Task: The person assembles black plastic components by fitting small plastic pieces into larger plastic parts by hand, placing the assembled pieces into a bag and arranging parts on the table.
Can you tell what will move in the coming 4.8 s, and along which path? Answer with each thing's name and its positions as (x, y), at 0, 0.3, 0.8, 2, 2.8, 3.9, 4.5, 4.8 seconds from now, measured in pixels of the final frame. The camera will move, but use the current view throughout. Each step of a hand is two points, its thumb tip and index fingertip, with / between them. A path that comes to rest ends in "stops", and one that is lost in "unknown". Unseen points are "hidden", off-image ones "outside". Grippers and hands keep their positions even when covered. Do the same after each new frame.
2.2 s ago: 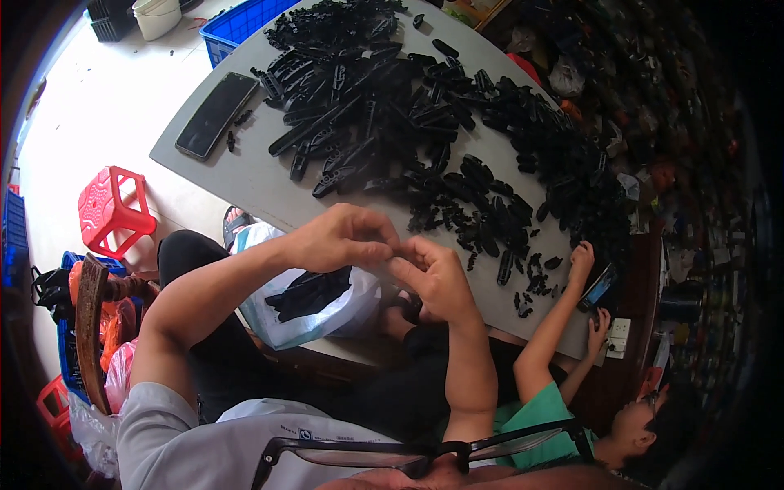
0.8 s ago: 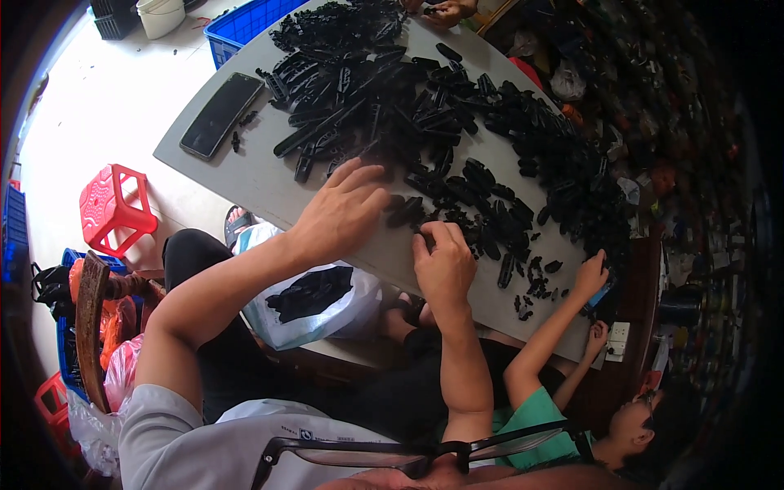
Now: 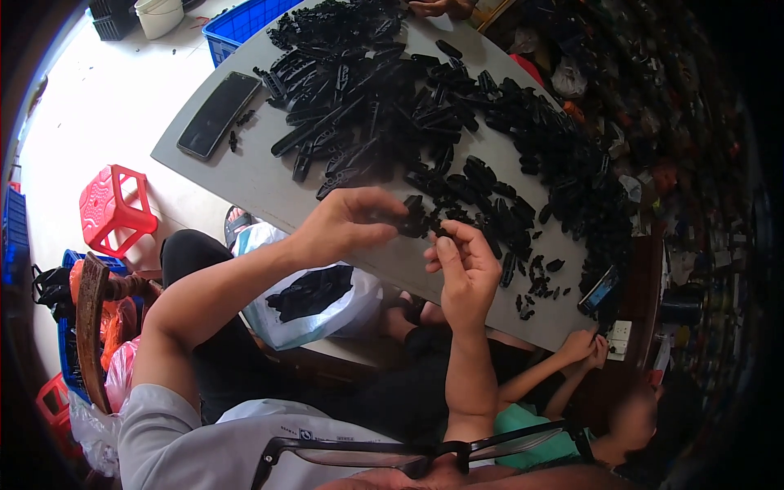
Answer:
black oblong plastic shell: (398, 222) (402, 240) (403, 246) hidden hidden hidden hidden hidden
black oblong plastic shell: (412, 206) (412, 206) (412, 206) (412, 206) (416, 213) (408, 212) (404, 234) (406, 237)
small black plastic clip: hidden hidden hidden hidden hidden (421, 226) (431, 242) (423, 241)
left hand: (392, 234)/(403, 218) (397, 253)/(409, 235) (396, 258)/(407, 241) (397, 240)/(406, 240) (394, 240)/(413, 204) (386, 223)/(398, 206) (391, 240)/(403, 224) (391, 248)/(407, 231)
right hand: (443, 236)/(440, 229) (427, 248)/(435, 234) (437, 243)/(439, 222) (405, 243)/(407, 241) (401, 315)/(406, 293) (426, 233)/(433, 230) (437, 245)/(434, 232) (422, 246)/(426, 233)

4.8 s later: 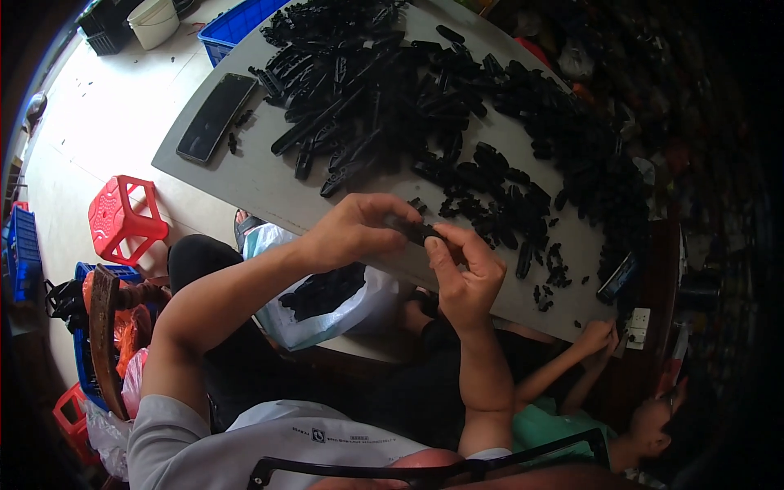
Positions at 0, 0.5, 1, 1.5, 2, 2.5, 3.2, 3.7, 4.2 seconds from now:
black oblong plastic shell: (414, 230) (405, 233) (402, 235) (406, 250) hidden hidden hidden hidden hidden
black oblong plastic shell: hidden hidden hidden hidden hidden (359, 183) (407, 235) (401, 244) (404, 245)
small black plastic clip: hidden hidden hidden hidden (420, 208) (428, 215) (434, 237) hidden hidden
left hand: (399, 243)/(416, 224) (398, 243)/(413, 228) (396, 249)/(415, 233) (396, 249)/(408, 245) (342, 175)/(325, 177) (358, 197)/(345, 190) (388, 248)/(395, 228) (397, 260)/(409, 243) (396, 260)/(408, 242)
right hand: (431, 240)/(436, 225) (415, 242)/(418, 230) (418, 247)/(421, 238) (399, 262)/(402, 251) (405, 241)/(411, 226) (437, 225)/(437, 218) (438, 245)/(439, 231) (419, 253)/(426, 241) (423, 249)/(420, 238)

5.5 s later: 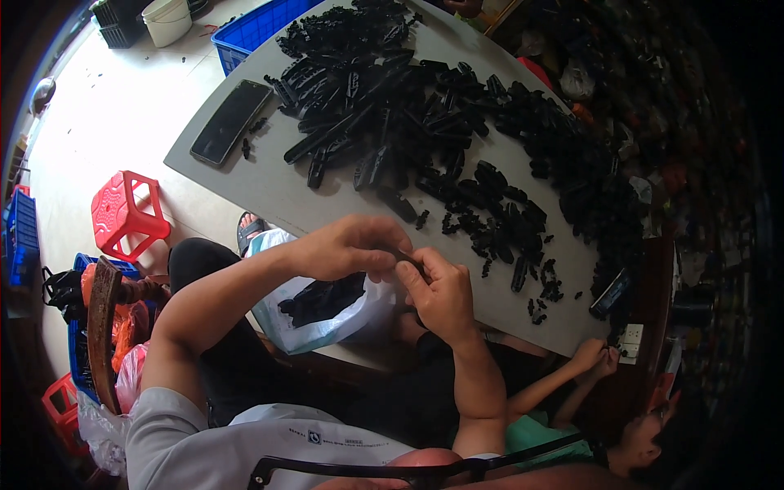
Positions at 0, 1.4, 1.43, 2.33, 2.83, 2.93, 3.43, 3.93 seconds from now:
black oblong plastic shell: (397, 203) (394, 237) (397, 236) (399, 242) (396, 244) (392, 245) (388, 242) hidden
small black plastic clip: (421, 219) (428, 235) (428, 236) (416, 252) hidden hidden hidden hidden
left hand: (393, 258)/(405, 255) (382, 245)/(391, 225) (382, 245)/(393, 225) (403, 259)/(409, 240) (402, 264)/(412, 245) (403, 266)/(411, 246) (404, 257)/(407, 243) (401, 246)/(403, 244)
right hand: (402, 263)/(403, 263) (446, 234)/(435, 229) (447, 234)/(436, 229) (419, 260)/(429, 258) (429, 249)/(431, 247) (418, 249)/(421, 249) (414, 244)/(417, 252) (398, 261)/(400, 261)

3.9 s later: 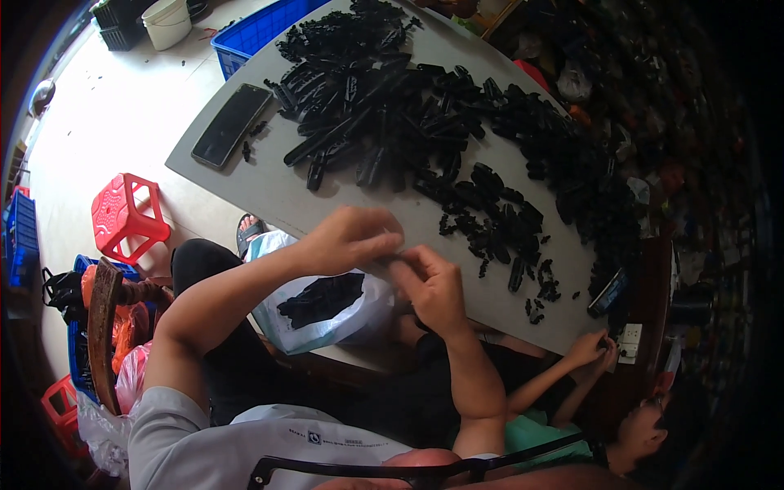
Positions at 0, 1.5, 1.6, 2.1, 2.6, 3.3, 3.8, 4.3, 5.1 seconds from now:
black oblong plastic shell: hidden (371, 207) (382, 208) (407, 246) (402, 247) (403, 247) (400, 248) hidden hidden
black oblong plastic shell: hidden (385, 188) (385, 188) (385, 188) (385, 188) (385, 188) (385, 188) (385, 188) (388, 211)
small black plastic clip: hidden (433, 228) (433, 230) (430, 254) hidden hidden hidden hidden hidden
left hand: (396, 246)/(399, 244) (373, 219)/(369, 199) (378, 229)/(379, 213) (390, 253)/(405, 233) (395, 261)/(408, 243) (393, 262)/(405, 240) (396, 260)/(401, 240) (388, 256)/(395, 248) (375, 226)/(384, 208)
right hand: (394, 261)/(396, 261) (432, 237)/(432, 226) (433, 240)/(434, 229) (426, 259)/(435, 248) (411, 261)/(418, 250) (426, 256)/(430, 233) (415, 249)/(417, 254) (391, 266)/(393, 265) (448, 234)/(453, 228)

